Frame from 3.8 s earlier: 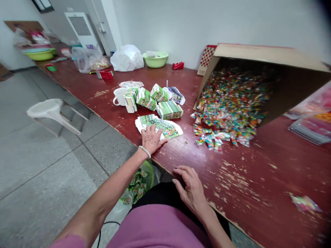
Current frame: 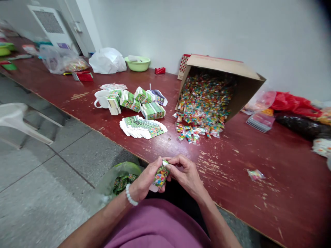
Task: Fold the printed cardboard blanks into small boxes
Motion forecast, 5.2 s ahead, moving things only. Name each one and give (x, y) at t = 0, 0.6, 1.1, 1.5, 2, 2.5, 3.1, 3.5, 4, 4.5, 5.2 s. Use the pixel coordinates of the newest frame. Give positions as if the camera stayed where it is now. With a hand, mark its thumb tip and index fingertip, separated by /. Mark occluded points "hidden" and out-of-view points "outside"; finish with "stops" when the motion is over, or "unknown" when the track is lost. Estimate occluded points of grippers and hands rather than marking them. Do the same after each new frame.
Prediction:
small green printed box: (160, 176) (162, 173) (161, 172) (152, 168) (156, 160) (167, 183) (160, 171) (157, 174) (157, 177) (158, 178) (140, 178)
small clear candy packet: hidden hidden hidden hidden (178, 157) (174, 165) hidden hidden hidden hidden hidden
left hand: (162, 158)/(172, 160) (165, 159)/(174, 159) (167, 160)/(170, 156) (158, 165)/(155, 156) (154, 159)/(149, 152) (171, 191)/(176, 175) (162, 159)/(169, 164) (161, 160)/(166, 164) (163, 159)/(171, 162) (162, 160)/(171, 162) (142, 164)/(148, 162)
right hand: (169, 164)/(168, 166) (167, 160)/(167, 163) (170, 156)/(166, 158) (180, 138)/(177, 139) (184, 153)/(183, 154) (179, 160)/(177, 161) (180, 163)/(175, 159) (165, 169)/(165, 169) (165, 170)/(164, 169) (166, 168)/(165, 171) (149, 190)/(153, 165)

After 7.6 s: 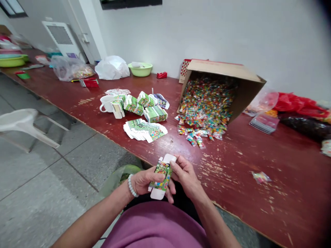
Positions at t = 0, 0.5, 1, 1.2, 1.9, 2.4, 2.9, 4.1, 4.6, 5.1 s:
small green printed box: (162, 177) (167, 180) (168, 178) (169, 178) (166, 177) (162, 184) (165, 170) (162, 179) (162, 182) (166, 183)
left hand: (164, 178)/(176, 181) (162, 191)/(184, 183) (168, 190)/(186, 181) (171, 179)/(186, 179) (175, 189)/(174, 193) (171, 183)/(172, 190) (177, 178)/(173, 181) (167, 170)/(167, 169) (164, 162)/(173, 167) (168, 166)/(179, 174)
right hand: (171, 161)/(168, 159) (172, 174)/(171, 153) (172, 174)/(174, 154) (180, 170)/(180, 161) (177, 178)/(173, 176) (173, 179)/(174, 182) (172, 168)/(173, 162) (170, 168)/(171, 163) (172, 170)/(171, 174) (172, 170)/(174, 172)

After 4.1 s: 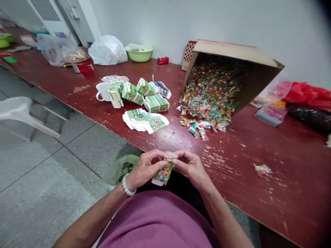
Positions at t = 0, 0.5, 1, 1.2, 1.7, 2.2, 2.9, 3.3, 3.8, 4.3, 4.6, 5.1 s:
small green printed box: (163, 172) (163, 174) (167, 175) (167, 174) (168, 168) (168, 165) (155, 156) (162, 161) (166, 174) (166, 166) (165, 167) (159, 167)
small clear candy packet: hidden hidden hidden hidden hidden hidden (181, 145) (173, 162) hidden hidden hidden hidden
left hand: (169, 163)/(169, 162) (165, 155)/(174, 159) (170, 158)/(180, 166) (170, 158)/(179, 161) (174, 155)/(180, 154) (168, 151)/(174, 150) (160, 151)/(155, 141) (160, 156)/(152, 152) (174, 174)/(176, 163) (172, 174)/(173, 162) (170, 164)/(174, 159) (161, 152)/(166, 155)
right hand: (172, 160)/(172, 155) (174, 163)/(172, 166) (174, 162)/(175, 165) (174, 162)/(174, 164) (175, 158)/(175, 162) (180, 145)/(176, 145) (182, 146)/(182, 146) (176, 161)/(175, 157) (175, 160)/(172, 161) (174, 161)/(171, 164) (177, 154)/(173, 152) (170, 162)/(167, 161)

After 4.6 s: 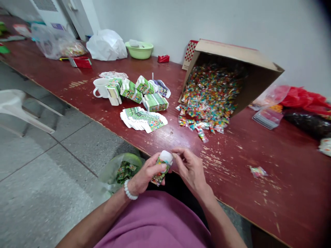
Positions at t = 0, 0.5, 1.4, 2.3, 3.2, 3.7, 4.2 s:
small green printed box: (162, 168) (156, 168) (157, 172) (160, 175) hidden hidden hidden
left hand: (168, 165)/(171, 160) (159, 153)/(164, 155) (162, 156)/(169, 155) (162, 157)/(166, 157) (141, 131)/(139, 124) (153, 129)/(149, 123) (155, 128)/(150, 129)
right hand: (175, 155)/(171, 152) (168, 163)/(165, 162) (166, 164)/(165, 166) (158, 180)/(160, 159) (160, 173)/(159, 162) (162, 171)/(159, 161) (170, 154)/(174, 144)

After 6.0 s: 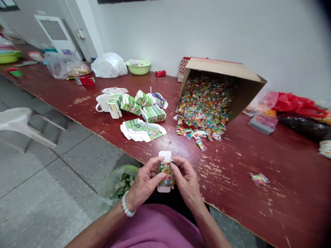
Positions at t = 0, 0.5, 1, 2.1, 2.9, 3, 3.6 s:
small green printed box: (165, 173) (165, 184) (162, 181) (166, 183) (165, 181) (165, 183) (166, 184)
left hand: (166, 175)/(165, 161) (169, 173)/(168, 161) (164, 159)/(175, 162) (172, 167)/(178, 162) (169, 163)/(176, 163) (168, 163)/(177, 166) (168, 161)/(176, 179)
right hand: (173, 166)/(171, 162) (173, 168)/(173, 170) (169, 171)/(170, 171) (173, 170)/(175, 174) (172, 168)/(171, 172) (171, 171)/(170, 175) (172, 170)/(169, 173)

